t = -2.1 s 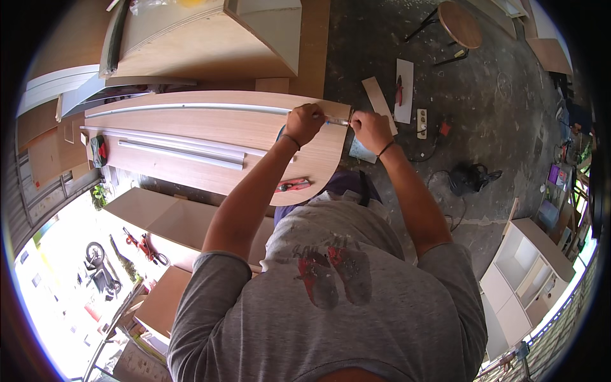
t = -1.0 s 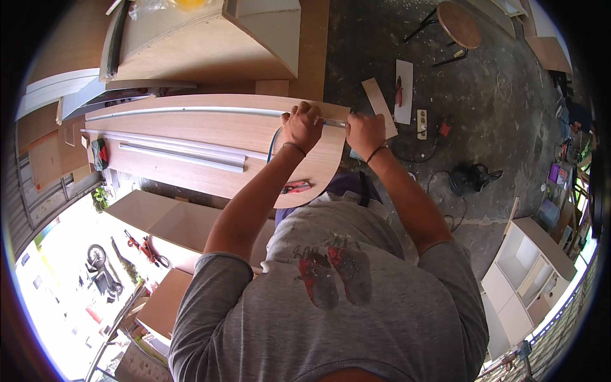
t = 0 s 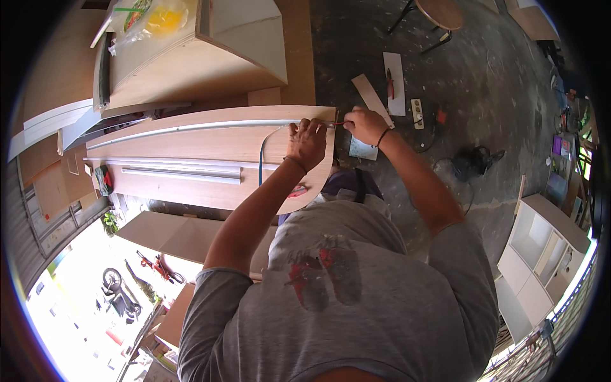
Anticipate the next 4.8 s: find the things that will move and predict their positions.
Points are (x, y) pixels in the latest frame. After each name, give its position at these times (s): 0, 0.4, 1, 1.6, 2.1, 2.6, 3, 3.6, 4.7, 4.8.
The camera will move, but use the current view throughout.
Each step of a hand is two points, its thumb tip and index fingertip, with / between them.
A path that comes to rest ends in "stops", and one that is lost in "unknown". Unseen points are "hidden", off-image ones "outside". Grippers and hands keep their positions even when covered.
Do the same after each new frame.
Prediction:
left hand: (322, 138)/(323, 129) (323, 140)/(329, 126) (321, 141)/(328, 126) (320, 149)/(328, 126) (323, 151)/(327, 125) (325, 150)/(326, 124) (323, 149)/(323, 126) (294, 124)/(293, 123) (295, 121)/(288, 120) (295, 121)/(288, 120)
right hand: (346, 126)/(348, 125) (342, 113)/(341, 112) (335, 100)/(330, 99) (332, 106)/(328, 95) (328, 99)/(327, 86) (340, 120)/(340, 113) (331, 122)/(340, 113) (331, 122)/(341, 113) (322, 123)/(324, 111) (317, 129)/(319, 123)

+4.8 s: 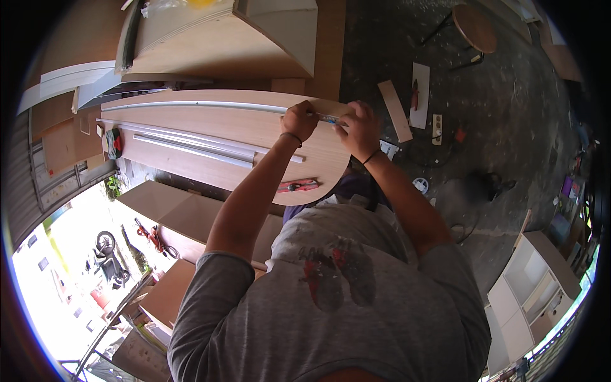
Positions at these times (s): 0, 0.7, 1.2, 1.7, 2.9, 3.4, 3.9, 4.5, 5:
LED strip with blue backing and red-black lead wires: (284, 125) (281, 171) (279, 191) (282, 194) (312, 166) (310, 165) (297, 164) (295, 172) (297, 161)
left hand: (318, 115)/(311, 112) (319, 110)/(316, 110) (327, 125)/(329, 120) (328, 118)/(327, 115) (329, 125)/(328, 123) (325, 120)/(324, 121) (316, 113)/(315, 116) (318, 123)/(315, 124) (311, 125)/(310, 122)
right hand: (339, 127)/(342, 121) (322, 126)/(325, 123) (343, 129)/(345, 125) (342, 130)/(343, 126) (341, 134)/(343, 127) (344, 131)/(345, 123) (338, 137)/(335, 123) stops

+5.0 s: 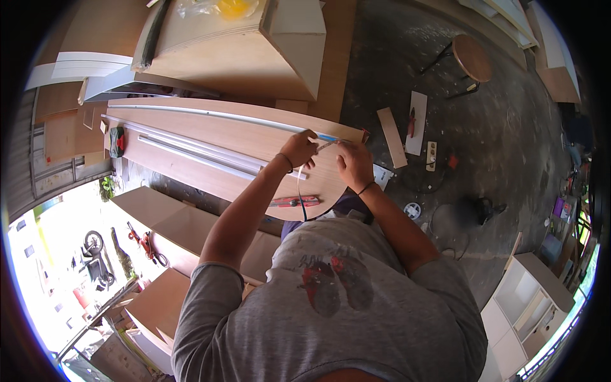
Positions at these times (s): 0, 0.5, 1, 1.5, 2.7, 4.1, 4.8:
LED strip with blue backing and red-black lead wires: (300, 178) (321, 183) (319, 184) (310, 183) (285, 177) (278, 151) (304, 154)
small blue scrap of backing tape: hidden hidden (342, 152) hidden (322, 163) stops
left hand: (316, 144)/(315, 142) (332, 146)/(335, 139) (334, 145)/(337, 142) (325, 145)/(323, 146) (304, 128)/(303, 126) (357, 155)/(355, 145) (350, 162)/(354, 149)
right hand: (339, 158)/(339, 143) (344, 153)/(344, 145) (343, 158)/(342, 146) (341, 156)/(341, 145) (333, 153)/(333, 144) (375, 145)/(371, 140) (367, 143)/(364, 143)

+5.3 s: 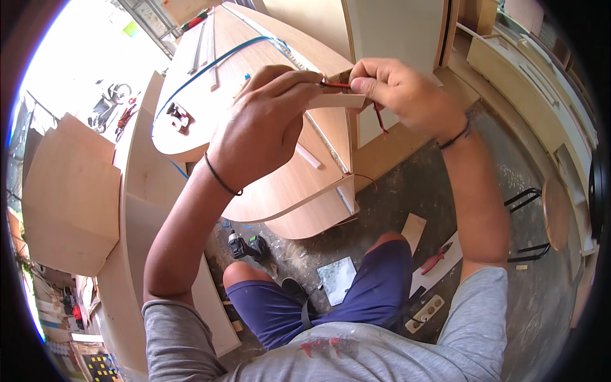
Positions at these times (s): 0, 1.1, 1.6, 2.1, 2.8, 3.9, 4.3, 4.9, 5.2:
LED strip with blue backing and red-black lead wires: (220, 59) (219, 60) (220, 61) (212, 67) (221, 58) hidden hidden (192, 79) (194, 80)
left hand: (297, 107)/(319, 91) (299, 106)/(317, 93) (297, 108)/(319, 91) (310, 100)/(310, 92) (301, 108)/(309, 98) (245, 75)/(250, 53) (290, 103)/(309, 91) (351, 114)/(346, 94) (354, 110)/(353, 94)
right hand: (355, 86)/(354, 96) (363, 67)/(361, 73) (372, 86)/(369, 89) (333, 65)/(330, 79) (352, 134)/(348, 113) (418, 257)/(418, 254) (431, 223)/(430, 220) (414, 95)/(403, 77) (241, 96)/(253, 80)

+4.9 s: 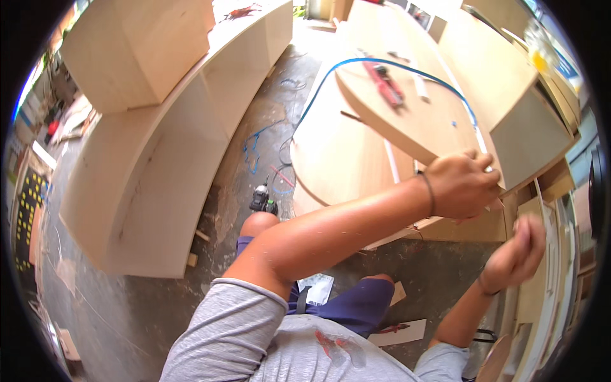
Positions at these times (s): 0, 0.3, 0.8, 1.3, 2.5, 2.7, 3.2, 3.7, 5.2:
LED strip with blue backing and red-black lead wires: (401, 65) (396, 64) (365, 60) (442, 80) stops
red utility knife: (384, 83) (384, 83) (392, 78) (556, 149) (505, 210) (506, 210) (507, 211) (503, 217) (505, 209)
left hand: (475, 202)/(483, 190) (480, 202)/(486, 193) (475, 201)/(485, 190) (469, 192)/(483, 185) (463, 191)/(479, 187) (461, 191)/(477, 188) (460, 194)/(478, 191) (457, 187)/(477, 188) (455, 188)/(478, 188)
right hand: (519, 229)/(522, 217) (534, 207)/(521, 185) (380, 76)/(388, 72) (545, 120)/(537, 120) (500, 210)/(505, 201) (500, 212)/(505, 201) (503, 211)/(506, 205) (502, 219)/(504, 209) (504, 210)/(508, 203)

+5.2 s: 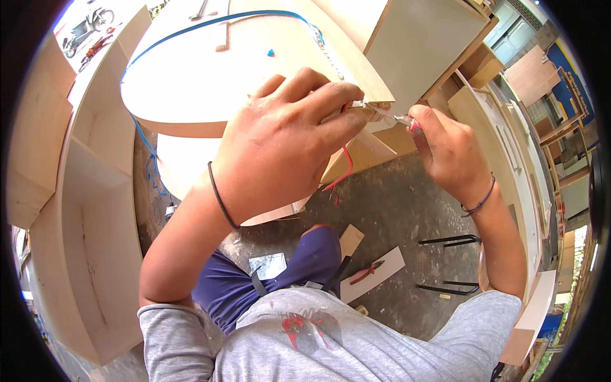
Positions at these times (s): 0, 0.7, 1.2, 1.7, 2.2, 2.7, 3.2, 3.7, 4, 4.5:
LED strip with blue backing and red-black lead wires: (221, 18) (230, 19) (235, 19) (246, 18) (228, 22) (184, 37) (167, 44) (187, 34) (198, 30) (217, 23)
red utility knife: (416, 127) (416, 129) (407, 130) (399, 124) (415, 128) (415, 120) stops
left hand: (313, 138)/(351, 122) (318, 135)/(357, 122) (306, 129)/(353, 115) (305, 138)/(350, 120) (302, 128)/(352, 112) (306, 128)/(359, 115) (318, 129)/(366, 116) (320, 134)/(360, 122) unknown
right hand: (416, 129)/(417, 117) (410, 138)/(412, 127) (417, 131)/(411, 116) (406, 120)/(404, 108) (410, 133)/(412, 121) (410, 122)/(414, 110) (413, 123)/(412, 111) (417, 126)/(418, 112) (418, 128)/(417, 113) (414, 130)/(419, 123)

